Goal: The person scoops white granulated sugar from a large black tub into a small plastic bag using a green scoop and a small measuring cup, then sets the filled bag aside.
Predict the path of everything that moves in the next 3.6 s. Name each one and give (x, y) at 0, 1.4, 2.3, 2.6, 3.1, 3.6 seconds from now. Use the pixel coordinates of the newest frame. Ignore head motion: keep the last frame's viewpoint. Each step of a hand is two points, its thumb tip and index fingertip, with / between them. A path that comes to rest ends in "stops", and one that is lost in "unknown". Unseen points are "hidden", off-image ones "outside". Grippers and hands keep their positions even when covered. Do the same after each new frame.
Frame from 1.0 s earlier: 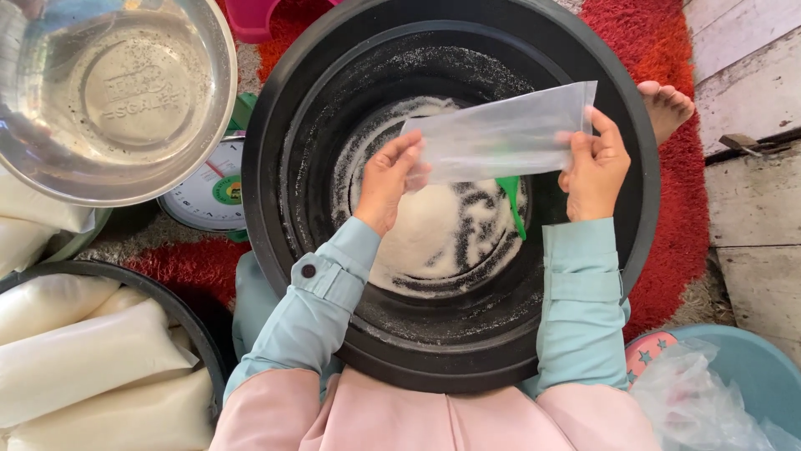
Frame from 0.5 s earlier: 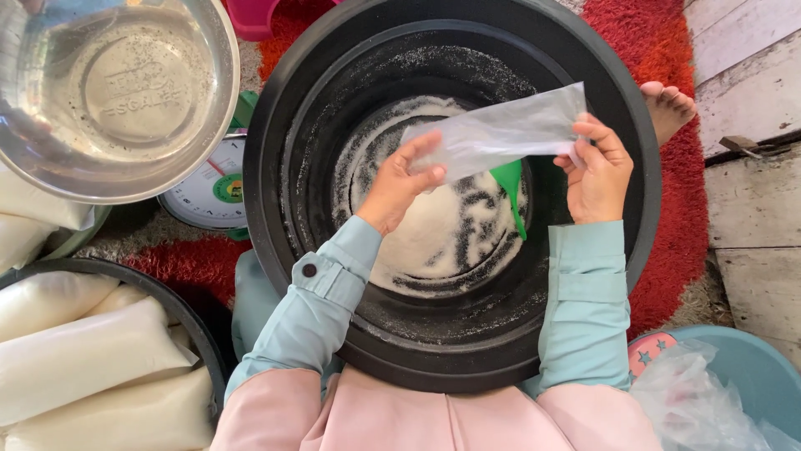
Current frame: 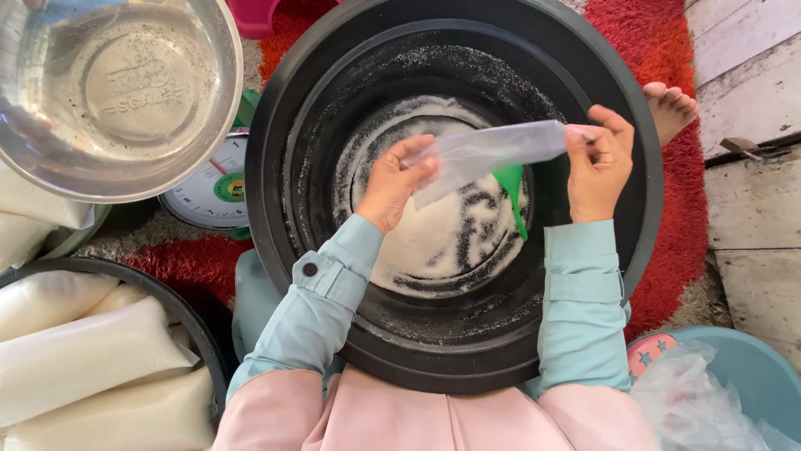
clear plastic bag: (488, 153) (515, 159) (509, 160) (492, 150) (498, 159) (651, 195)
left hand: (434, 162)/(427, 139) (439, 180)/(437, 138) (423, 187)/(424, 128) (418, 167)/(403, 122) (420, 168)/(422, 158) (420, 151)/(431, 174)
right hand: (569, 128)/(569, 125) (604, 129)/(597, 131) (604, 124)/(595, 128) (547, 143)/(563, 125) (577, 135)/(571, 146) (731, 235)/(752, 222)

